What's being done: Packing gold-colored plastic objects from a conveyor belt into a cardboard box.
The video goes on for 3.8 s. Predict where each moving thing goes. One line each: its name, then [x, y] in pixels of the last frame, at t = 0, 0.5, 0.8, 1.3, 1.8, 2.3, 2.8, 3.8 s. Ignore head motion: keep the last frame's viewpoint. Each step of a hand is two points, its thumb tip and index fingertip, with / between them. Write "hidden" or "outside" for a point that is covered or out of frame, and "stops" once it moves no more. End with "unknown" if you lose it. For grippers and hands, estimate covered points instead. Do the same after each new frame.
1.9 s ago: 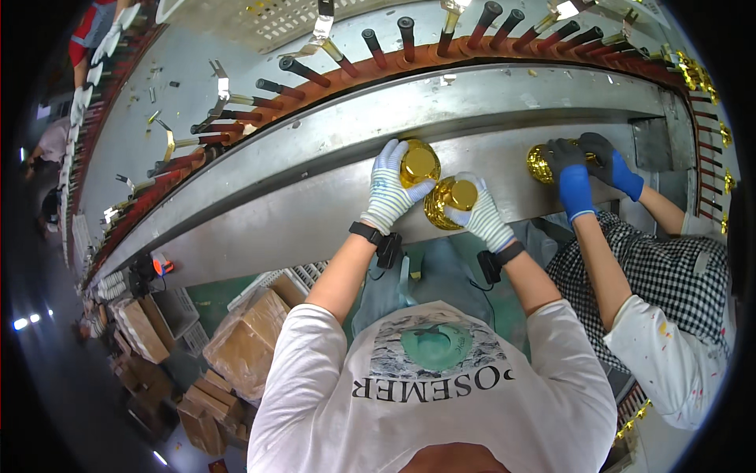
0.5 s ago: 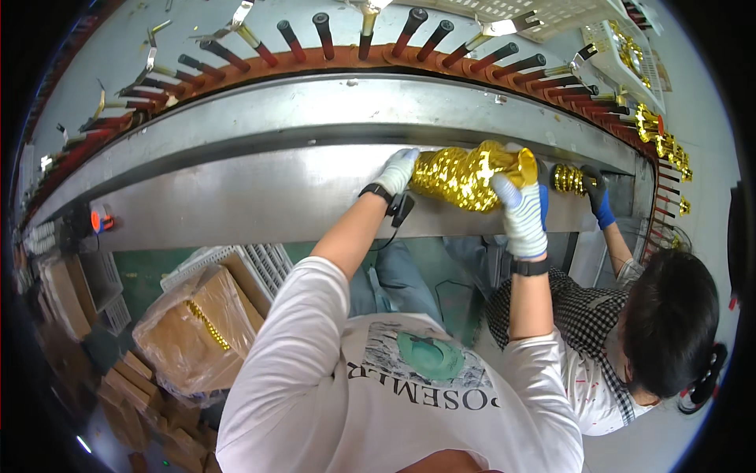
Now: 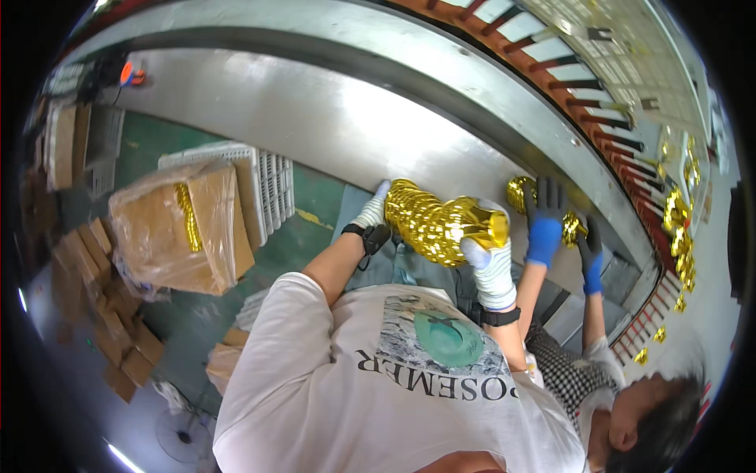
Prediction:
stack of nested gold plastic bases: [443, 225] [305, 221] [162, 220] [187, 186] [190, 210] [190, 205] [184, 213] hidden
left hand: [390, 182]/[411, 189] [247, 212]/[263, 198] [170, 237]/[173, 228] [207, 224]/[205, 220] [172, 221]/[175, 214] [192, 213]/[194, 214] [204, 225]/[202, 228] [319, 179]/[316, 169]
right hand: [465, 241]/[480, 206] [347, 246]/[348, 165] [125, 228]/[125, 206] [158, 159]/[166, 163] [176, 186]/[181, 176] [189, 192]/[178, 187] [207, 230]/[210, 220] [463, 315]/[471, 303]

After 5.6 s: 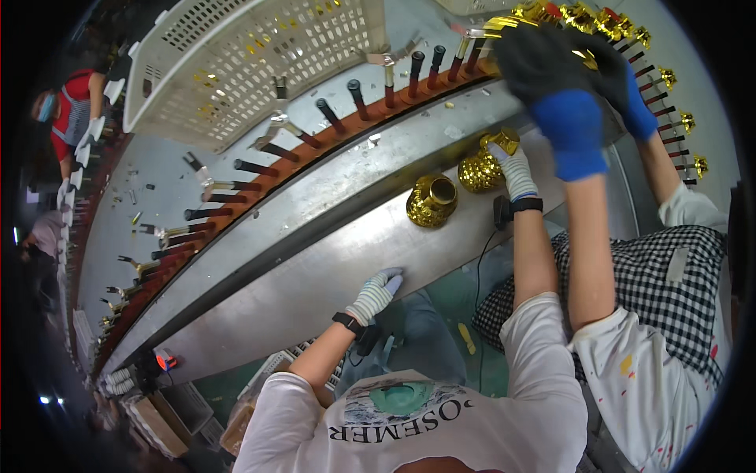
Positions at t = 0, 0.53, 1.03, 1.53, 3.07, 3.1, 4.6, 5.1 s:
stack of nested gold plastic bases: [484, 167] [447, 280] [441, 178] [428, 239] [268, 413] [267, 411] [282, 412] [286, 414]
left hand: [413, 278]/[414, 271] [421, 265]/[441, 265] [402, 180]/[399, 177] [405, 241]/[405, 237] [286, 427]/[289, 419] [284, 425]/[287, 417] [287, 434]/[291, 433] [289, 433]/[292, 435]
right hand: [515, 147]/[520, 136] [450, 291]/[464, 264] [449, 172]/[457, 140] [415, 246]/[416, 206] [240, 443]/[235, 433] [240, 443]/[236, 432] [265, 414]/[256, 412] [267, 414]/[253, 412]

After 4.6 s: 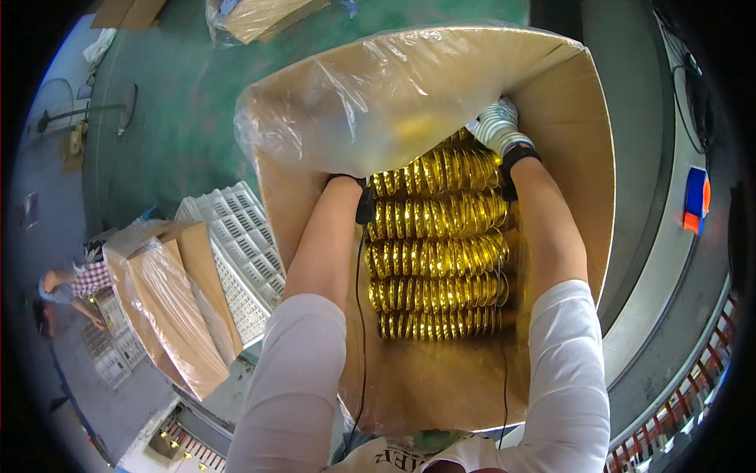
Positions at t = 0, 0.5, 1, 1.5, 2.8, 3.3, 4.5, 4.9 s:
left hand: [388, 135]/[376, 126] [387, 139]/[372, 127] [414, 239]/[385, 201] [475, 396]/[472, 366] [475, 458]/[479, 441] [432, 456]/[430, 440] [477, 427]/[478, 415] [460, 443]/[454, 437]
right hand: [458, 119]/[470, 93] [458, 127]/[481, 97] [469, 265]/[494, 232] [508, 448]/[525, 431] [486, 472]/[493, 463] outside/[477, 467] [393, 459]/[390, 453] [401, 467]/[398, 460]

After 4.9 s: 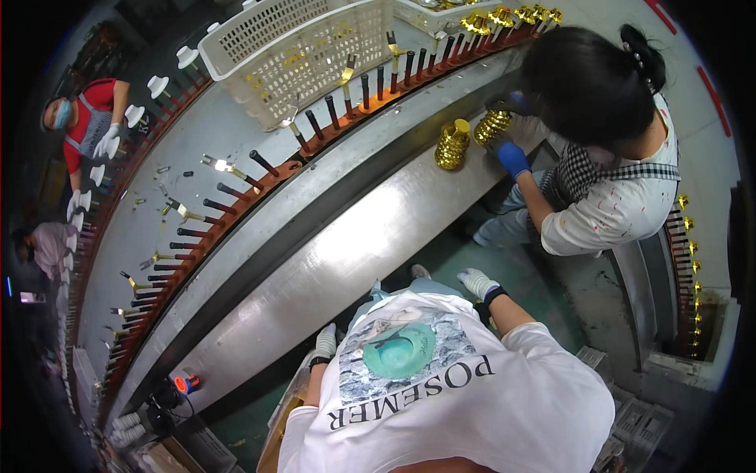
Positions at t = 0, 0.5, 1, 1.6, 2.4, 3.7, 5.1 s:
stack of nested gold plastic bases: [452, 145] [452, 145] [452, 145] [452, 145] [452, 145] [452, 145] [488, 116]
left hand: [331, 323]/[337, 330] [354, 303]/[356, 311] [379, 284]/[377, 289] [400, 266]/[404, 277] [453, 185]/[445, 192] [492, 106]/[478, 90] [510, 79]/[499, 81]
right hand: [457, 275]/[461, 273] [483, 256]/[485, 258] [491, 220]/[493, 221] [512, 210]/[512, 214] [554, 131]/[548, 123] [571, 120]/[562, 111] [520, 99]/[516, 95]

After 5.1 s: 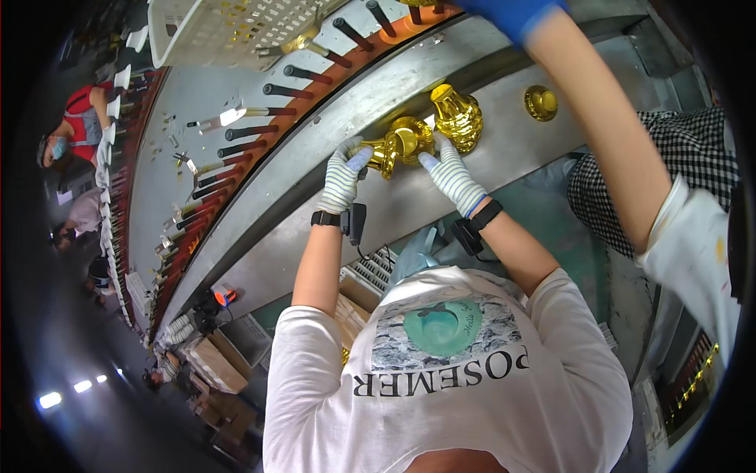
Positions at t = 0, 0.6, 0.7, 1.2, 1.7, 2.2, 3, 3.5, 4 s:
stack of nested gold plastic bases: [410, 140] [415, 134] [411, 133] [418, 126] [417, 121] [426, 124] [488, 170] [456, 89] [477, 119]
single gold plastic base: [378, 155] [360, 162] [358, 162] [354, 168] [371, 131] hidden hidden hidden hidden
left hand: [370, 149]/[364, 140] [347, 159]/[344, 150] [346, 161]/[343, 151] [340, 166]/[338, 156] [358, 128]/[347, 118] [424, 106]/[407, 88] [432, 149]/[453, 144] [394, 112]/[392, 107] [402, 147]/[403, 153]
right hand: [420, 155]/[433, 132] [418, 149]/[431, 116] [408, 140]/[416, 104] [403, 134]/[401, 107] [404, 130]/[397, 96] [438, 90]/[453, 65] [471, 154]/[471, 133] [403, 70]/[402, 58] [404, 139]/[391, 117]

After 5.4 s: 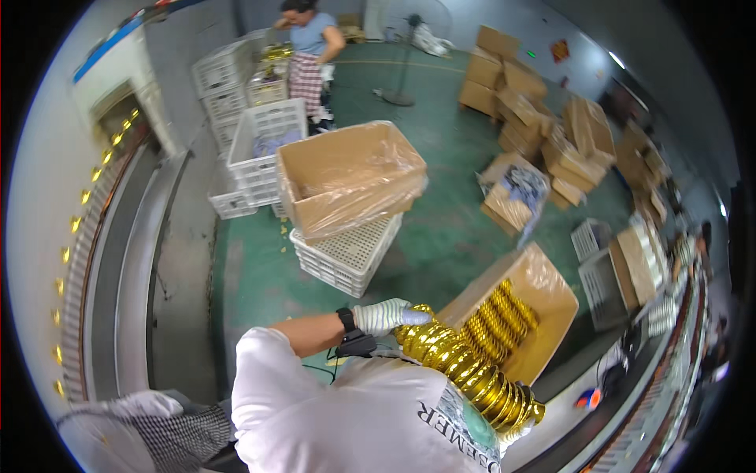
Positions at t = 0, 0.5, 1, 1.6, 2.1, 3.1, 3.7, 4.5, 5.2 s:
stack of nested gold plastic bases: [467, 369] [497, 346] [510, 356] [513, 372] [515, 374] [510, 392] [506, 395] stops
left hand: [425, 319]/[429, 328] [436, 323]/[439, 331] [460, 327]/[458, 340] [463, 322]/[459, 331] [472, 325]/[467, 331] [470, 342]/[466, 345] [469, 345]/[466, 349] [469, 348]/[466, 351] [479, 352]/[474, 355]
right hand: [531, 415]/[522, 392] [571, 336]/[544, 323] [576, 358]/[554, 346] [573, 391]/[553, 374] [571, 399]/[554, 380] [560, 415]/[546, 396] [554, 422]/[542, 401] [545, 429]/[533, 406] [544, 428]/[532, 407]

